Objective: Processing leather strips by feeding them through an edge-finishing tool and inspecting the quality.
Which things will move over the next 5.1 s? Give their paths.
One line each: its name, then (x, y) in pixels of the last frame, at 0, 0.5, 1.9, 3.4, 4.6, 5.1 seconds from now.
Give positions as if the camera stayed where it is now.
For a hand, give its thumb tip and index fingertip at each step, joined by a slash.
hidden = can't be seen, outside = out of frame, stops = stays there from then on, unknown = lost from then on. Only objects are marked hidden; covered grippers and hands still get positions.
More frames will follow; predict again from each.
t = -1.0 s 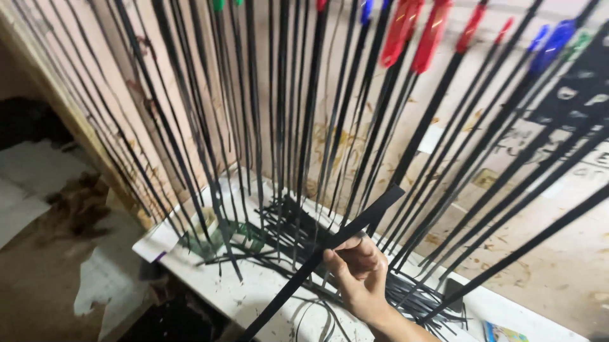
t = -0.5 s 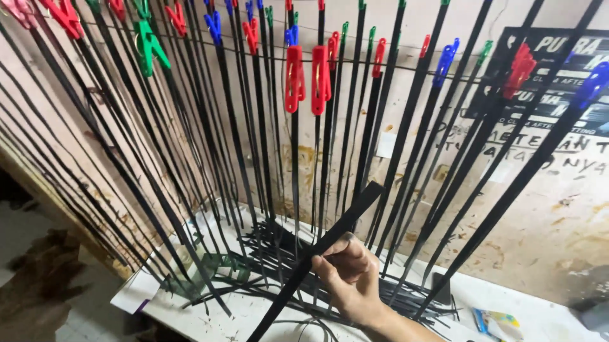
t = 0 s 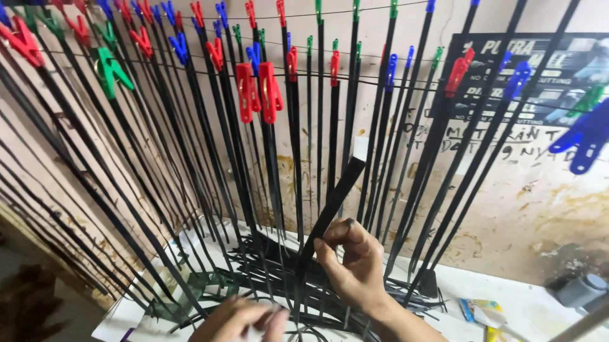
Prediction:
black leather strip: (310, 247) (364, 202) (499, 235) (513, 222) (509, 230) (506, 233)
green clothespin: (588, 100) (588, 100) (598, 110) (602, 99) (589, 99) (587, 95)
right hand: (317, 243)/(325, 247) (364, 243)/(373, 247) (553, 127)/(590, 104) outside/(601, 81) (596, 80)/(584, 72) (598, 82)/(592, 65)

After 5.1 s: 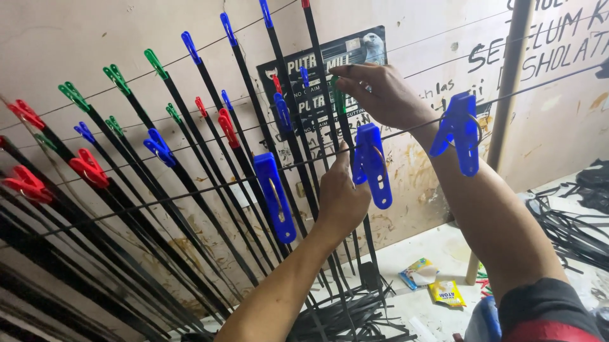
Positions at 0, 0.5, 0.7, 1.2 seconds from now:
left hand: (361, 184)/(342, 143) (360, 242)/(362, 227) (354, 303)/(354, 289) outside
right hand: (338, 84)/(331, 69) (362, 154)/(360, 140) (350, 227)/(347, 223) (335, 309)/(330, 310)

